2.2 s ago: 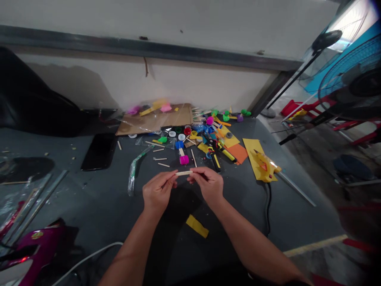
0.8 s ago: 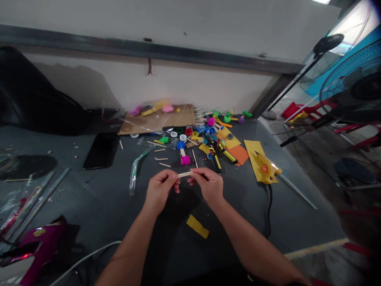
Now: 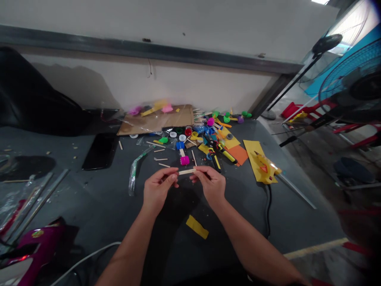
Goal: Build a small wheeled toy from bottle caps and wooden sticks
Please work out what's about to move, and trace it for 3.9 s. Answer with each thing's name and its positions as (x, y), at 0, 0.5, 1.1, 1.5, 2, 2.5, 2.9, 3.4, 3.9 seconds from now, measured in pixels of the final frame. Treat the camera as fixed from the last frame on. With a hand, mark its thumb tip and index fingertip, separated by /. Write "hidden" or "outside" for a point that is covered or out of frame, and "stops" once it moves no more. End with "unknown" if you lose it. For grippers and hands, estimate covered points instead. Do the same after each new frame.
left hand: (177, 175)/(177, 170) (176, 177)/(179, 174) (176, 177)/(178, 175) (174, 177)/(178, 172) (173, 175)/(176, 171) (172, 174)/(175, 169) (176, 173)/(173, 164) (185, 177)/(185, 172) (184, 177)/(185, 174)
right hand: (195, 171)/(193, 169) (193, 173)/(191, 171) (193, 174)/(191, 172) (192, 174)/(190, 170) (191, 175)/(189, 169) (190, 176)/(187, 173) (189, 174)/(188, 172) (186, 176)/(185, 174) (184, 178)/(185, 179)

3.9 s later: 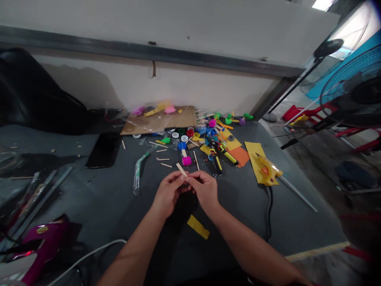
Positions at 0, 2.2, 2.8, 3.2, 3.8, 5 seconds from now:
short flat wooden stick: (182, 170) (166, 162) (175, 166) (174, 165) (175, 164) (178, 166)
yellow hot glue gun: (266, 169) (269, 166) (244, 155) (207, 170) (209, 168) (206, 170)
left hand: (187, 176)/(187, 174) (166, 170)/(168, 169) (175, 173)/(173, 172) (172, 171)/(169, 169) (173, 172)/(175, 171) (176, 173)/(177, 172)
right hand: (186, 177)/(187, 179) (271, 173)/(272, 174) (252, 168)/(241, 162) (202, 178)/(201, 179) (204, 176)/(200, 174) (202, 178)/(198, 175)

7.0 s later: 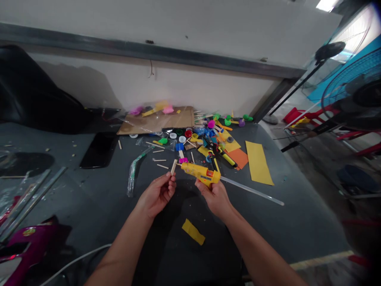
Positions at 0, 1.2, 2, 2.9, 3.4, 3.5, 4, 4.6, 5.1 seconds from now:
short flat wooden stick: (173, 168) (171, 165) (168, 163) (160, 161) (167, 163) (169, 164) (171, 170) stops
yellow hot glue gun: (202, 174) (197, 178) (208, 168) (269, 170) (265, 171) stops
left hand: (170, 175)/(173, 174) (168, 174)/(171, 173) (165, 172)/(168, 170) (159, 170)/(162, 168) (164, 172)/(167, 171) (166, 173)/(169, 172) (168, 174)/(168, 178) (168, 174)/(166, 166) (167, 175)/(166, 169)
right hand: (198, 183)/(195, 184) (194, 186)/(191, 187) (211, 180)/(203, 175) (267, 168)/(268, 174) unknown

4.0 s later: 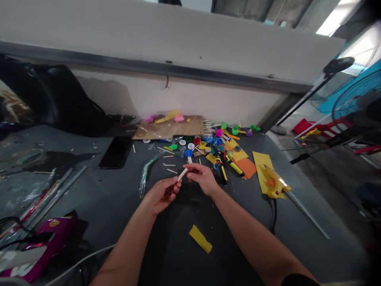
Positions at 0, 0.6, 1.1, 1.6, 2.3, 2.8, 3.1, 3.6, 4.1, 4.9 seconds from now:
short flat wooden stick: (182, 174) (183, 172) (183, 173) (183, 173) (182, 171) (180, 171) (179, 172) (163, 164) (162, 166) (193, 193)
toy chassis of sticks with blue and pink bottle caps: (190, 160) (190, 160) (190, 160) (190, 160) (190, 160) (190, 160) (190, 160) (190, 159) (196, 173) (198, 203)
left hand: (179, 178)/(179, 182) (179, 178)/(177, 170) (178, 179)/(177, 173) (175, 179)/(178, 175) (177, 174)/(176, 167) (175, 172)/(174, 166) (175, 172)/(174, 168) (157, 164)/(156, 162) (156, 166)/(156, 163) (190, 188)/(192, 184)
right hand: (188, 176)/(185, 167) (189, 172)/(188, 169) (188, 173)/(187, 170) (188, 173)/(187, 172) (188, 173)/(187, 172) (186, 174)/(185, 172) (185, 175)/(184, 173) (195, 164)/(201, 158) (199, 182)/(203, 182) (208, 182)/(207, 179)

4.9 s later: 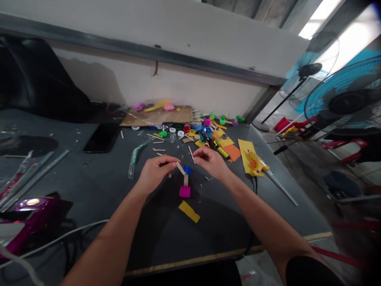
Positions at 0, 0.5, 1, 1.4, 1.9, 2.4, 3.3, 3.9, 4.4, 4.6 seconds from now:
short flat wooden stick: (181, 168) (183, 168) (183, 171) (184, 169) (187, 171) (193, 168) (191, 169) stops
toy chassis of sticks with blue and pink bottle caps: (186, 181) (186, 181) (186, 181) (186, 181) (186, 181) (186, 180) (190, 172) stops
left hand: (178, 163)/(180, 161) (182, 165)/(182, 163) (182, 165)/(180, 166) (182, 166)/(182, 168) (184, 168)/(186, 167) (176, 176)/(190, 165) (179, 176)/(184, 170) stops
right hand: (195, 158)/(194, 157) (192, 168)/(187, 166) (192, 169)/(187, 166) (188, 172)/(188, 167) (190, 171)/(187, 169) (196, 165)/(197, 163) (193, 169)/(191, 167) stops

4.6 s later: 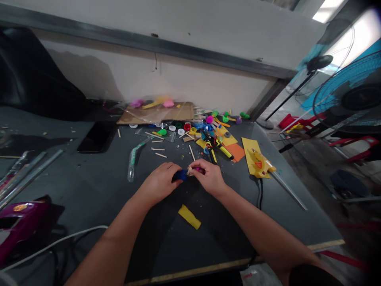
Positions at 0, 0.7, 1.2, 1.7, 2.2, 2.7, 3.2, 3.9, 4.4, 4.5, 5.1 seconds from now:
left hand: (179, 179)/(183, 173) (179, 179)/(183, 173) (180, 177)/(183, 171) (181, 172)/(185, 162) (180, 174)/(186, 166) (180, 174)/(186, 165) (183, 174)/(187, 162) (183, 173)/(188, 160) (182, 175)/(187, 161) (182, 174)/(187, 160) (183, 176)/(184, 156)

